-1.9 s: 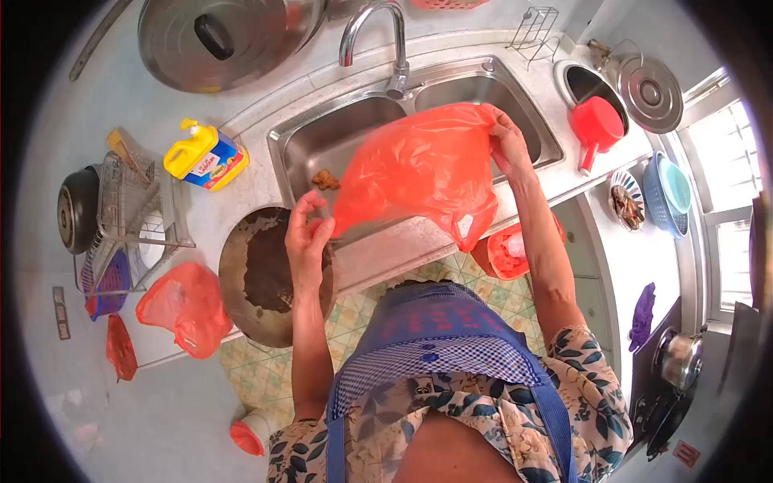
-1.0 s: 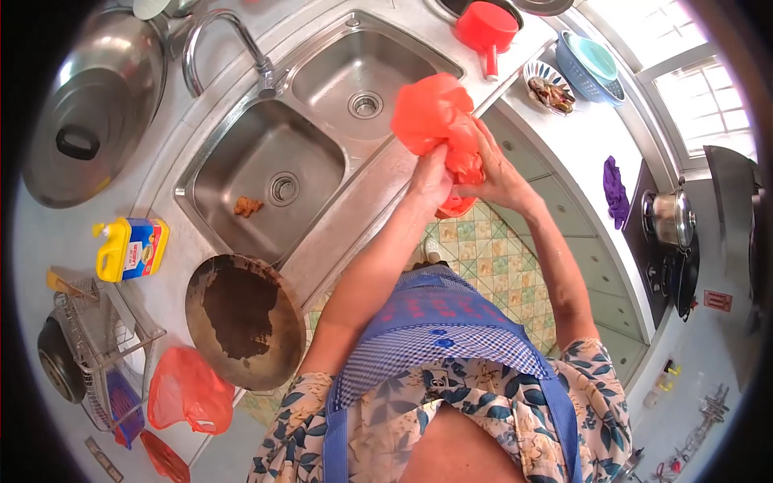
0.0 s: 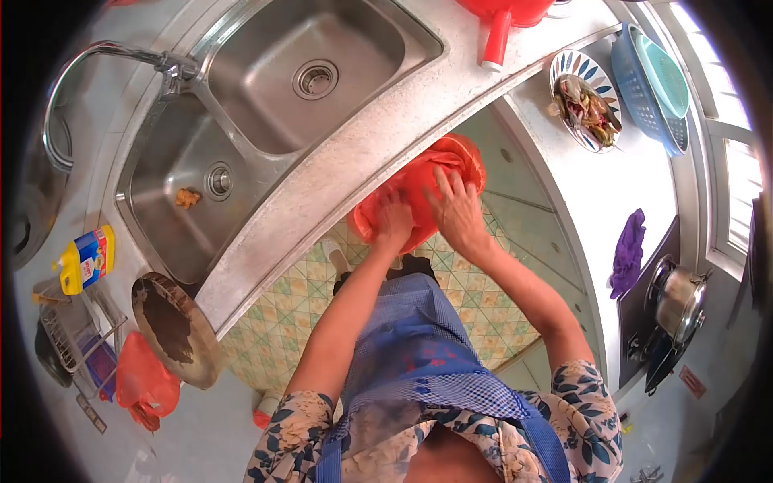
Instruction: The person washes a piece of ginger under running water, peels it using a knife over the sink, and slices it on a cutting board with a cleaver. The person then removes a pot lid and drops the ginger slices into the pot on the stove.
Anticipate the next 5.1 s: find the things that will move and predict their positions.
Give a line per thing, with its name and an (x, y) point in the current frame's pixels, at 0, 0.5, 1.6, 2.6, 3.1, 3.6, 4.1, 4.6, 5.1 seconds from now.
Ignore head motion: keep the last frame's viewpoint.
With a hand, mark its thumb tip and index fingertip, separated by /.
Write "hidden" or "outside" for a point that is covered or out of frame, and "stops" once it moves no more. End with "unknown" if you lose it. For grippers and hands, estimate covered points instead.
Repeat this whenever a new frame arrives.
piece of ginger: (187, 197) (187, 197) (187, 197) (155, 181) (158, 158) (139, 168) (118, 181) (118, 184) (117, 187)
chrome faucet lever: (191, 65) (191, 65) (191, 65) (174, 57) (167, 67) (180, 86) stops
left hand: (407, 213)/(399, 195) (410, 208)/(410, 196) (210, 241)/(202, 226) (158, 183)/(167, 168) (155, 157)/(162, 142) (144, 149)/(161, 142) (116, 166)/(132, 162) (127, 174)/(142, 167) (126, 175)/(138, 163)
right hand: (437, 208)/(425, 186) (416, 169)/(415, 155) (412, 202)/(411, 190) (153, 71)/(163, 55) (155, 75)/(157, 76) (125, 172)/(131, 165) (122, 177)/(123, 174) (128, 179)/(130, 178) (124, 169)/(129, 171)

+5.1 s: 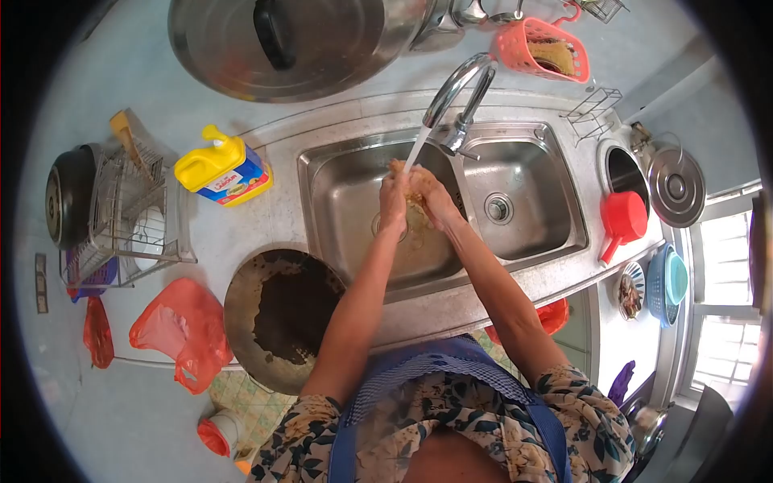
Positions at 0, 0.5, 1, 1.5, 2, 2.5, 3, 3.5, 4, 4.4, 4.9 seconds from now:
piece of ginger: (405, 176) (420, 177) (424, 190) (415, 177) (415, 175) (404, 173) (407, 171) (406, 180) (396, 174) (389, 184) (397, 175)
left hand: (403, 172)/(410, 173) (421, 190)/(411, 170) (423, 198)/(416, 174) (414, 174)/(411, 168) (399, 169)/(399, 163) (406, 175)/(403, 163) (413, 180)/(405, 169) (400, 180)/(399, 166) (406, 187)/(400, 166) (394, 191)/(387, 170) (407, 182)/(401, 161)
right hand: (419, 171)/(408, 173) (417, 172)/(417, 165) (425, 155)/(422, 166) (424, 153)/(425, 157) (413, 174)/(414, 161) (419, 175)/(412, 183) (421, 168)/(413, 170) (419, 172)/(410, 171) (408, 175)/(407, 172) (406, 166)/(398, 166) (409, 174)/(404, 171)

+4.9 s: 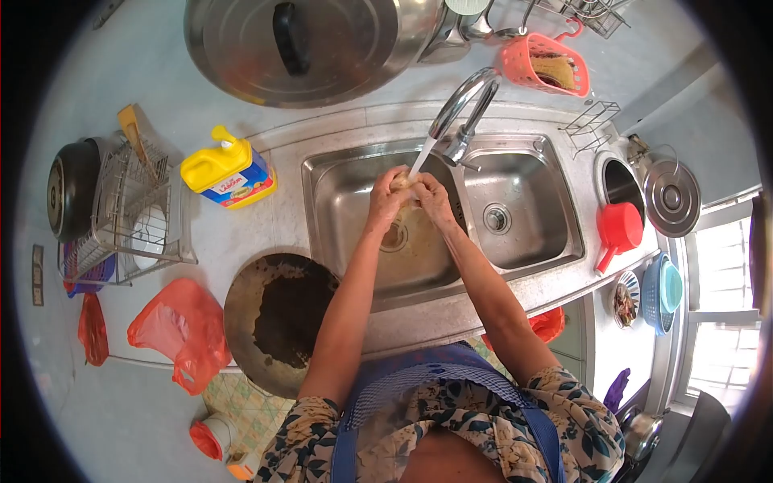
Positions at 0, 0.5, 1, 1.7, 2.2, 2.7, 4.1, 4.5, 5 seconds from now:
piece of ginger: (402, 184) (399, 181) (400, 189) (394, 187) (395, 193) (393, 201) (403, 204) (416, 203) (402, 213)
left hand: (410, 191)/(405, 170) (405, 187)/(395, 168) (408, 195)/(400, 174) (401, 188)/(396, 173) (401, 198)/(387, 174) (388, 184)/(390, 176) (398, 181)/(408, 183) (423, 179)/(422, 182) (417, 181)/(423, 179)
right hand: (413, 183)/(407, 180) (409, 177)/(405, 179) (409, 182)/(401, 183) (408, 193)/(409, 189) (397, 188)/(397, 180) (422, 177)/(415, 175) (417, 177)/(413, 169) stops

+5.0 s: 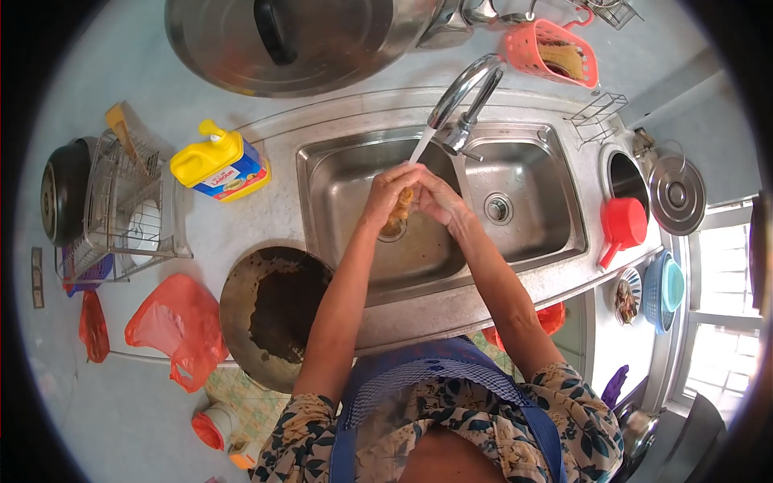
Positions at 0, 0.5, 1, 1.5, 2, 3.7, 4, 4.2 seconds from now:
left hand: (416, 172)/(422, 170) (408, 167)/(409, 171) (416, 166)/(415, 168) (413, 166)/(409, 166) (407, 164)/(403, 166) unknown
right hand: (415, 172)/(406, 168) (418, 172)/(416, 170) (425, 167)/(424, 167) (417, 162)/(425, 151) (408, 158)/(404, 148) unknown

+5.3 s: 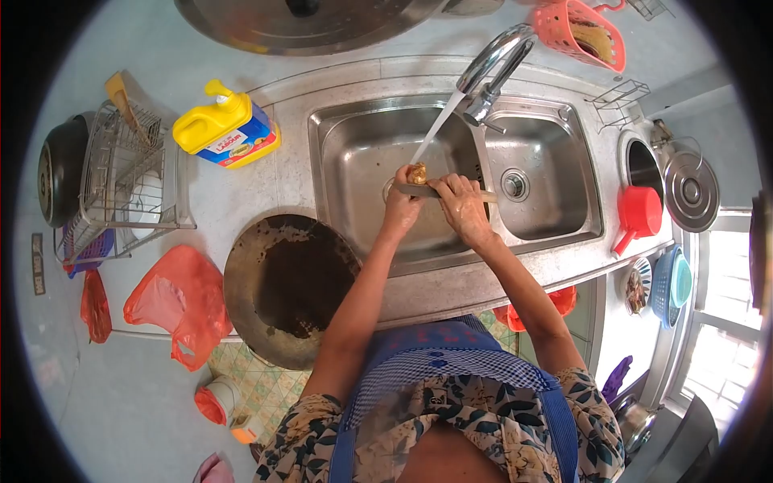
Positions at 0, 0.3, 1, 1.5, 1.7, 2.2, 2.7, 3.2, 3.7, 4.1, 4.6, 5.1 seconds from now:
piece of ginger: (417, 178) (419, 177) (416, 185) (414, 191) (413, 192) (415, 193) (410, 186) (414, 190) (419, 173) (430, 161) (417, 152) (412, 149)
wooden-handled knife: (437, 192) (439, 189) (438, 195) (443, 194) (442, 194) (437, 194) (456, 174) (443, 186) (456, 148) (467, 133) (457, 169) (445, 174)
left hand: (428, 191)/(412, 168) (429, 193)/(416, 169) (431, 199)/(417, 177) (424, 205)/(411, 186) (423, 207)/(408, 188) (425, 209)/(414, 190) (423, 203)/(419, 175) (425, 203)/(421, 178) (408, 165)/(423, 154) (427, 157)/(430, 145) (426, 159)/(420, 139) (401, 151)/(410, 143)
right hand: (443, 198)/(432, 182) (445, 194)/(433, 178) (439, 197)/(433, 185) (443, 197)/(437, 190) (442, 198)/(437, 191) (437, 198)/(434, 190) (461, 186)/(456, 183) (449, 193)/(441, 177) (458, 160)/(457, 160) (464, 148)/(464, 140) (439, 140)/(436, 141) (438, 164)/(436, 163)

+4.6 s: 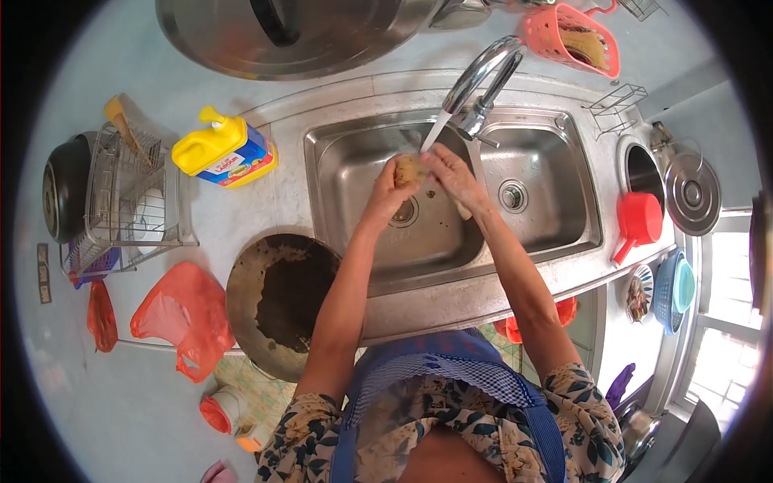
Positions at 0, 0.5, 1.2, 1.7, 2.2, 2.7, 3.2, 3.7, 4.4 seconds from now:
piece of ginger: (408, 171) (404, 169) (390, 183) (400, 208) (403, 212) (405, 214) (415, 187) (407, 187) (395, 189)
wooden-handled knife: (449, 187) (437, 193) (435, 164) (424, 191) (420, 195) (454, 201) (435, 177) (440, 171) (437, 179)
left hand: (417, 178)/(411, 158) (393, 171)/(402, 162) (411, 204)/(400, 188) (407, 202)/(407, 198) (408, 205)/(411, 205) (416, 227)/(415, 216) (430, 204)/(422, 183) (409, 189)/(411, 182) (387, 182)/(405, 183)
right hand: (431, 158)/(428, 159) (429, 183)/(428, 182) (438, 170)/(437, 167) (433, 201)/(417, 182) (429, 204)/(415, 185) (439, 197)/(432, 190) (433, 180)/(440, 176) (424, 163)/(432, 164) (423, 180)/(416, 170)

